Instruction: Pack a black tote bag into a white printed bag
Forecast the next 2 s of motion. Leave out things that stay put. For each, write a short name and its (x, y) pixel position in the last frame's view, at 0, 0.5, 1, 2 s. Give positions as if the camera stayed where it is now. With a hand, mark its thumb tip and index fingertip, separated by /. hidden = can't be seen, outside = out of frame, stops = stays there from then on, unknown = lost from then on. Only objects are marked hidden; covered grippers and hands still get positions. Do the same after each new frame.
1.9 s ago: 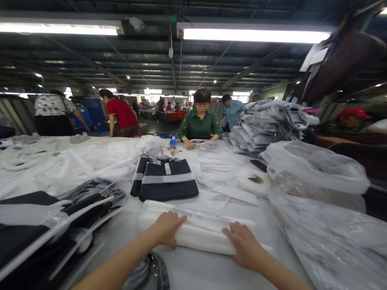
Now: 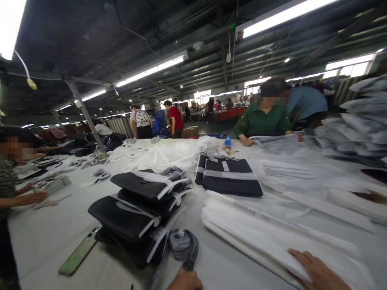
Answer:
stack of white printed bags: (272, 242) (271, 243) (270, 244) (264, 255)
black tote bag with coiled strap: (183, 254) (193, 251) (182, 238) (182, 238)
left hand: outside (176, 232)/(182, 228) (208, 252)/(221, 226) outside/(261, 274)

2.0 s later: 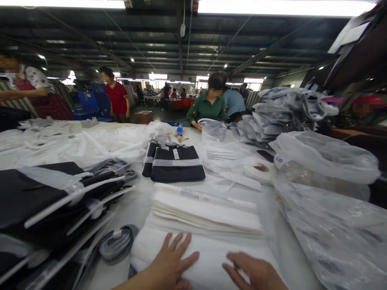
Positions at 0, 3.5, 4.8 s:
stack of white printed bags: (203, 238) (198, 211) (209, 222)
left hand: outside/(199, 253) (189, 228)/(192, 219) (171, 211)/(161, 193)
right hand: (226, 266)/(223, 261) (218, 185)/(217, 187) unknown

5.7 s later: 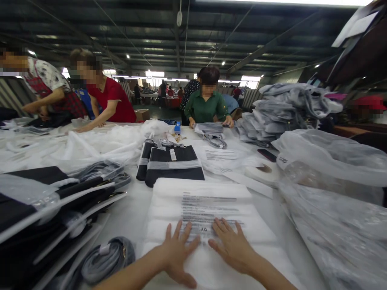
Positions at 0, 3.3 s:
stack of white printed bags: (206, 227) (206, 209)
left hand: (202, 279)/(200, 234) (169, 182)/(167, 172)

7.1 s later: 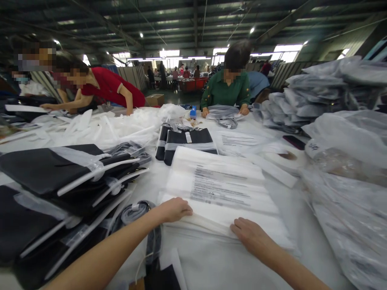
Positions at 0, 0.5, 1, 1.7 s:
left hand: (192, 212)/(189, 218) (194, 210)/(190, 216) (186, 206)/(183, 212) (217, 217)/(212, 228)
right hand: (243, 230)/(235, 236) (236, 220)/(240, 228) (239, 217)/(240, 227) (230, 222)/(235, 224)

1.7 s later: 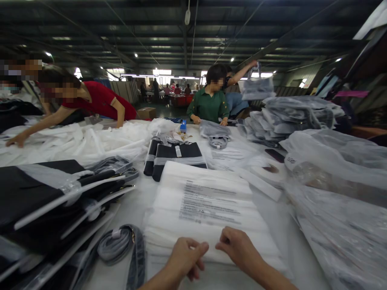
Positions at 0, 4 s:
stack of white printed bags: (206, 211) (259, 216)
left hand: (205, 239)/(201, 252) (219, 222)/(213, 210)

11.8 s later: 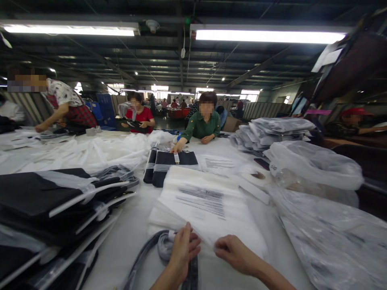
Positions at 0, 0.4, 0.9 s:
single white printed bag: (206, 209) (208, 212) (225, 220)
left hand: (186, 222)/(191, 229) (212, 241)/(205, 248) (219, 263)/(213, 270)
right hand: (220, 253)/(226, 256) (217, 247)/(222, 248) (240, 179)/(243, 184)

